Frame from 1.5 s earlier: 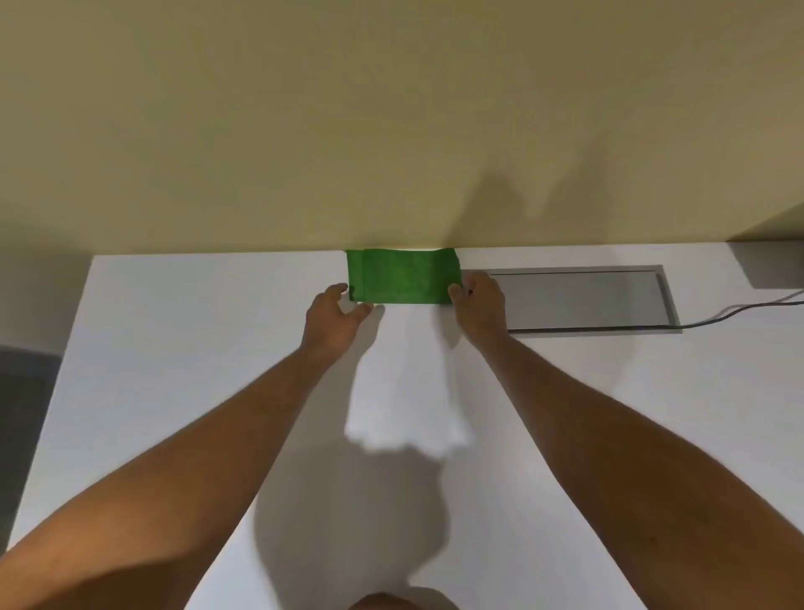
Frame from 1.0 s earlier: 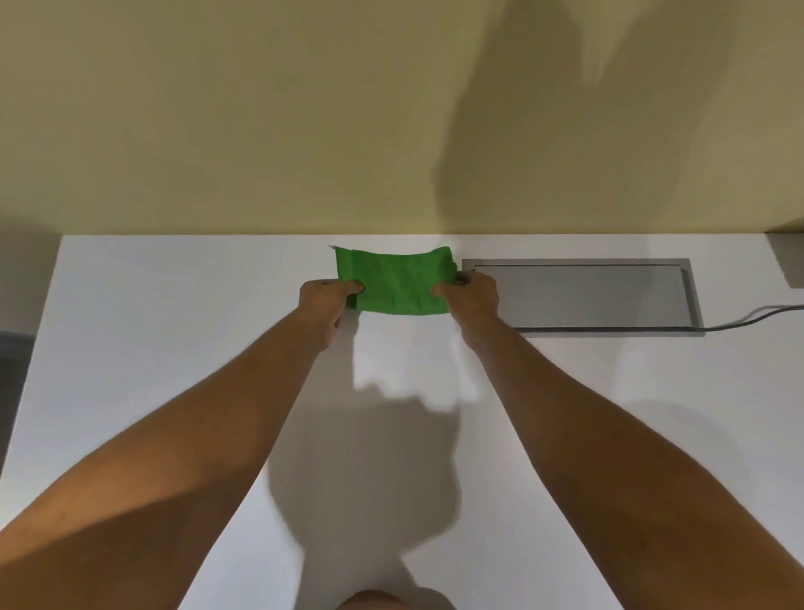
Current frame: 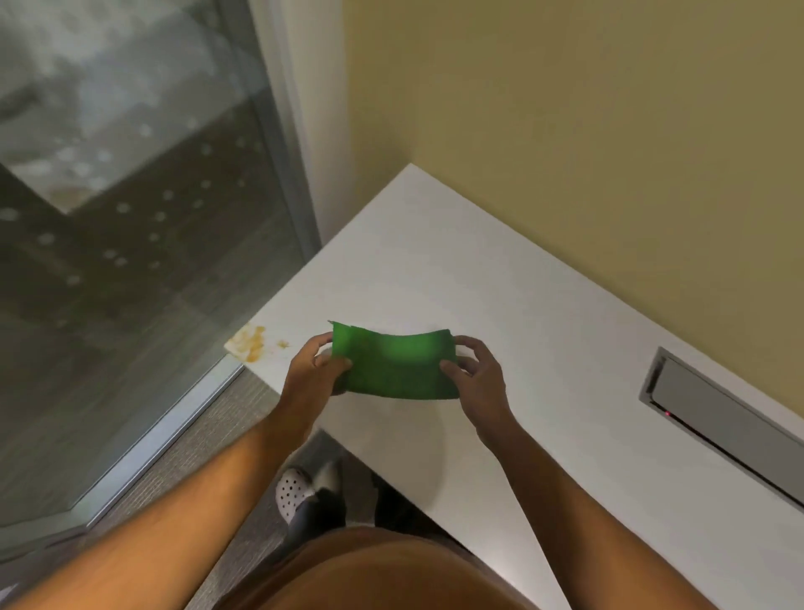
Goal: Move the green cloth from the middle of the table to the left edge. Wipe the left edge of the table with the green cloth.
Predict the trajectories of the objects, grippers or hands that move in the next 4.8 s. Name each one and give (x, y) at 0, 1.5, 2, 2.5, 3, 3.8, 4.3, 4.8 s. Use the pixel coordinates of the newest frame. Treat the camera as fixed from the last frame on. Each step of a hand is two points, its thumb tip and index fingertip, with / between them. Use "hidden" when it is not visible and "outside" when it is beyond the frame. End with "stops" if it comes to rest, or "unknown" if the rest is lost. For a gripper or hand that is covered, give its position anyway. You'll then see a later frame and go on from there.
green cloth: (394, 365) (303, 361) (284, 349) (270, 330) (260, 334) (253, 338) (267, 344) (284, 348)
left hand: (344, 362)/(343, 337) (242, 383)/(232, 380) (314, 429)/(296, 421) (365, 400)/(329, 378) (366, 397)/(328, 375) (368, 399)/(330, 375) (367, 398)/(330, 375) (383, 414)/(348, 390)
right hand: (445, 363)/(449, 342) (334, 303)/(329, 293) (266, 386)/(246, 362) (256, 351)/(232, 340) (227, 349)/(225, 340) (215, 353)/(220, 348) (248, 387)/(222, 363) (277, 379)/(251, 364)

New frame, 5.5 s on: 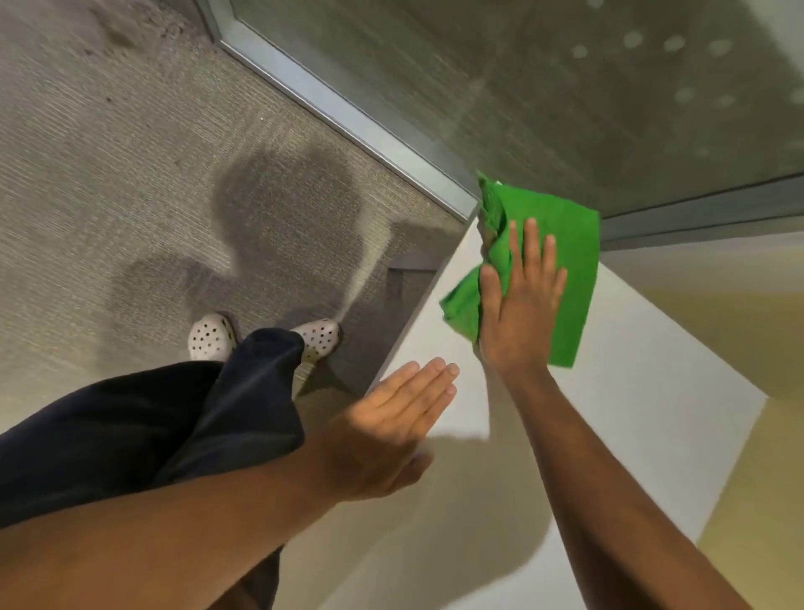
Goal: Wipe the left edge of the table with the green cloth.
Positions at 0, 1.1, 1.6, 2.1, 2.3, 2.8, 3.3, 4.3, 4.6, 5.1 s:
green cloth: (530, 270) (515, 218) (454, 292) (466, 266) (482, 238) (479, 276) (486, 202) (466, 256) (479, 235) (485, 214)
left hand: (432, 439)/(446, 374) (431, 429)/(409, 342) (432, 449)/(397, 344) (431, 444)/(401, 338) (430, 439)/(397, 336) stops
right hand: (493, 263)/(516, 224) (515, 202)/(507, 212) (427, 335)/(414, 301) (430, 292)/(437, 265) (435, 249)/(458, 236) (450, 292)/(466, 242) (480, 173)/(487, 181) (459, 212)/(522, 192) (474, 193)/(481, 172) (506, 161)/(506, 173)

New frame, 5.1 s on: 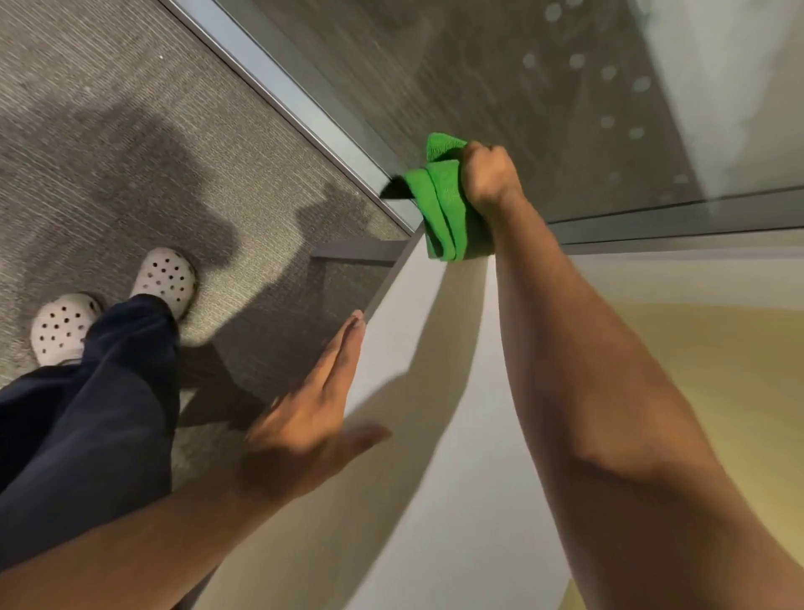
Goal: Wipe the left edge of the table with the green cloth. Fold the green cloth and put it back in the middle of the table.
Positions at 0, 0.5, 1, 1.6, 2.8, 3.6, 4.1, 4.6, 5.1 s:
green cloth: (445, 201) (409, 292) (437, 241) (388, 351) (509, 427) (487, 416) (479, 425) outside outside
left hand: (394, 428)/(360, 318) (404, 440)/(341, 333) (386, 434)/(321, 309) (399, 288)/(397, 227) (466, 364)/(460, 375) (520, 367)/(523, 368) (496, 383)/(479, 339) (480, 547)/(486, 535) outside
right hand: (474, 148)/(467, 163) (387, 271)/(392, 228) (416, 225)/(446, 174) (455, 348)/(470, 328) (450, 529)/(461, 518) (492, 492)/(491, 494) (470, 478)/(462, 482) outside outside

